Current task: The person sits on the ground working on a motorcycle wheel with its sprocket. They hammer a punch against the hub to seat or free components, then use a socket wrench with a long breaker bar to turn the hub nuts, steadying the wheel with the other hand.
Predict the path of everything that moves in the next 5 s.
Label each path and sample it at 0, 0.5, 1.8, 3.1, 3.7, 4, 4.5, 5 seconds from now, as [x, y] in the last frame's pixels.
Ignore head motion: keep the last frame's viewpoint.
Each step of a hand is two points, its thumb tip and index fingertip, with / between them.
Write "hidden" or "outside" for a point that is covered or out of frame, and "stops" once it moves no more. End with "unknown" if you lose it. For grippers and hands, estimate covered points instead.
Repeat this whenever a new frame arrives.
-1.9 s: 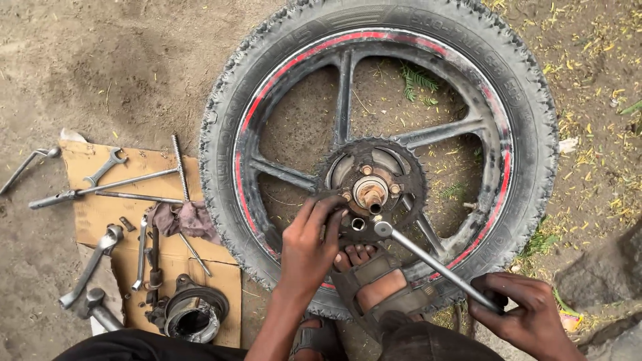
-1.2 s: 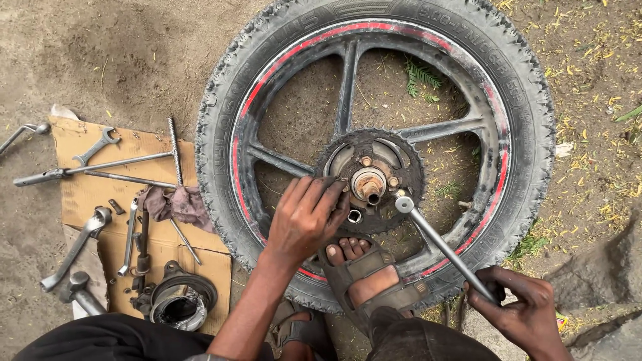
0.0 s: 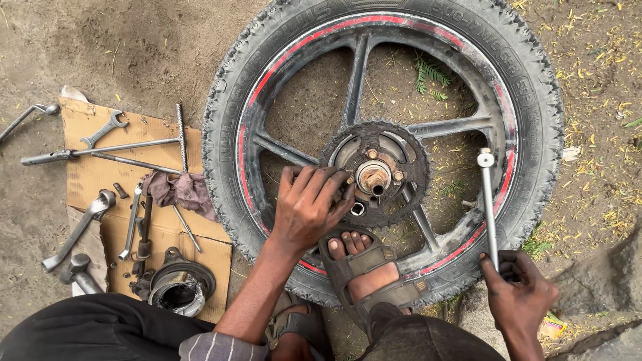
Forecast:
long steel breaker bar: [491, 216] [483, 215] [483, 219] [459, 219] [374, 266] stops
chrome socket: [357, 209] [357, 209] [357, 209] [363, 224] [341, 302] [320, 268] [318, 239] [356, 222]
left hand: [352, 191]/[343, 175] [363, 168]/[372, 150] [350, 192]/[344, 184] [349, 236]/[340, 220] [312, 293]/[315, 292] [294, 271]/[293, 251] [291, 258]/[299, 233] [350, 244]/[347, 210]
right hand: [488, 260]/[496, 258] [482, 255]/[490, 259] [483, 264]/[493, 266] [470, 265]/[481, 260] [396, 199]/[409, 181] [385, 186]/[390, 173] [401, 185]/[388, 169] [440, 209]/[456, 185]

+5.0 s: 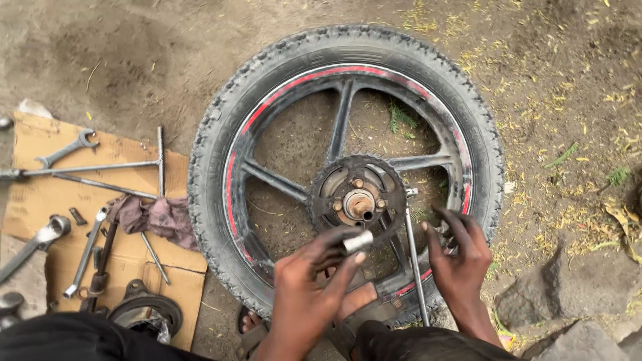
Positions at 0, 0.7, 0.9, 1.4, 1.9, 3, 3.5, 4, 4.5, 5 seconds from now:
long steel breaker bar: [414, 259] [458, 235] [491, 239] [512, 236] [489, 263] [410, 281] [458, 282] [455, 289] [415, 295] [415, 298]
chrome socket: [357, 241] [397, 209] [393, 211] [391, 207] [391, 210] [402, 210] [402, 210] [412, 216] hidden hidden
left hand: [358, 259]/[355, 228] [401, 219]/[400, 194] [397, 220]/[396, 197] [393, 218]/[395, 198] [395, 219]/[392, 198] [378, 225]/[377, 203] [402, 236]/[427, 196] [397, 216]/[431, 209] [384, 211]/[409, 203] [372, 228]/[396, 220]
right hand: [421, 230]/[433, 208] [441, 254]/[436, 247] [467, 258]/[458, 252] [479, 262]/[464, 252] [463, 281]/[453, 264] [440, 267]/[431, 251] [470, 275]/[442, 269] [447, 276]/[418, 270] [427, 277]/[411, 277] [438, 265]/[422, 269]

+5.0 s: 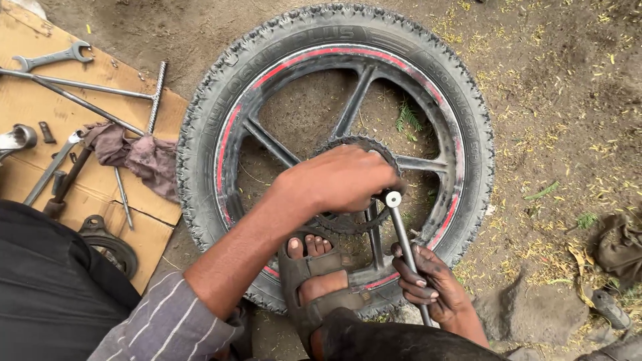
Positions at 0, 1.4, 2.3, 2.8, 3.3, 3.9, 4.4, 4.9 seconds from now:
long steel breaker bar: [407, 256] [400, 283] [381, 308] [377, 307] [387, 281] [338, 226] [279, 219] [312, 243]
chrome socket: hidden [403, 208] [395, 214] [431, 233] [421, 206] [369, 222] [397, 235] [412, 246]
left hand: [371, 194]/[396, 192] [371, 273]/[393, 253] [351, 310]/[372, 296] [344, 311]/[371, 295] [364, 287]/[384, 272] [323, 225]/[307, 204] [262, 227]/[280, 207] [358, 251]/[380, 227]
right hand: [418, 253]/[401, 254] [396, 277]/[386, 284] [381, 220]/[393, 214] [429, 243]/[423, 234] [407, 226]/[393, 199] [364, 238]/[360, 208] [372, 247]/[370, 221] [408, 251]/[402, 225]

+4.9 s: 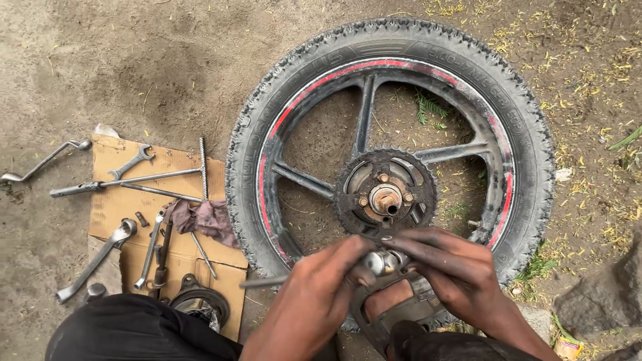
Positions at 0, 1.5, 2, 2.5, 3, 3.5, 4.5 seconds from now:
long steel breaker bar: [306, 275] [438, 255] [441, 257] [437, 250] [440, 244] [456, 242] [475, 222]
left hand: [354, 272]/[367, 246] [428, 192]/[419, 179] [421, 174]/[427, 175] [412, 194]/[411, 184] [408, 186]/[414, 183] [400, 192]/[403, 187] [408, 200]/[410, 196]
right hand: [414, 260]/[396, 237] [453, 289]/[434, 266] [462, 293]/[431, 276] [451, 287]/[425, 270] [453, 277]/[432, 266] [471, 256]/[455, 244] [487, 233]/[497, 228]

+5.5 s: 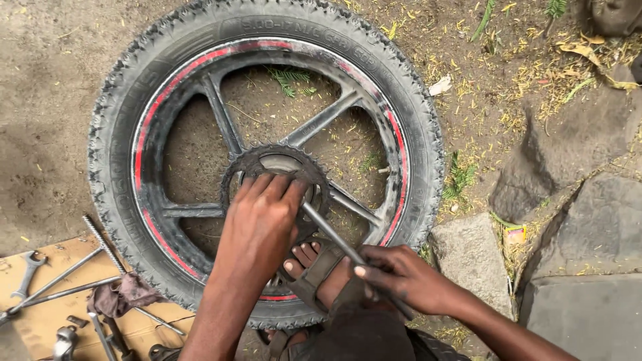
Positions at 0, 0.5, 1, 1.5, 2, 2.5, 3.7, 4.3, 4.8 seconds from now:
long steel breaker bar: [351, 254] [379, 187] [358, 160] [355, 249] [349, 236] [368, 197] [342, 244] [366, 195] [342, 126]
left hand: [284, 218]/[299, 184] [297, 202]/[296, 173] [299, 207]/[291, 186] [287, 215]/[300, 185] [291, 207]/[300, 179] [302, 206]/[303, 176] [288, 214]/[299, 182] [294, 205]/[300, 174] [309, 192]/[294, 183]
right hand: [360, 272]/[359, 278] [419, 191]/[429, 186] [408, 150]/[431, 127] [391, 286]/[385, 269] [382, 262]/[379, 251] [413, 200]/[423, 196] [381, 276]/[380, 263] [410, 196]/[428, 185] [382, 90]/[402, 30]

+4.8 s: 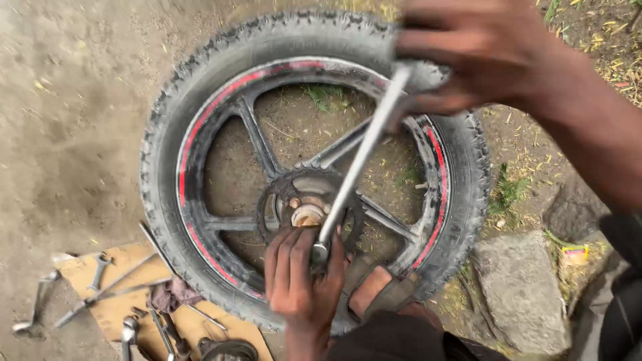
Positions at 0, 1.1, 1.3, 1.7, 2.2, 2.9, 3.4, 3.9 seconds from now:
long steel breaker bar: [363, 155] [402, 165] [328, 135] [425, 186] [197, 276] [205, 228] [201, 253] [203, 276]
chrome socket: [319, 257] hidden hidden hidden outside [202, 325] [199, 348] outside
left hand: [332, 226]/[315, 221] [333, 234]/[326, 204] [332, 229]/[316, 209] [353, 245]/[338, 223] [131, 323]/[127, 307] [181, 307]/[182, 300] [179, 331]/[183, 318] [186, 352]/[189, 339]
right hand: [405, 115]/[424, 51] [453, 130]/[450, 123] [355, 62]/[343, 52] [493, 151]/[492, 138] [318, 223]/[310, 205] [319, 229]/[310, 218] [323, 216]/[303, 216] [321, 224]/[299, 224]

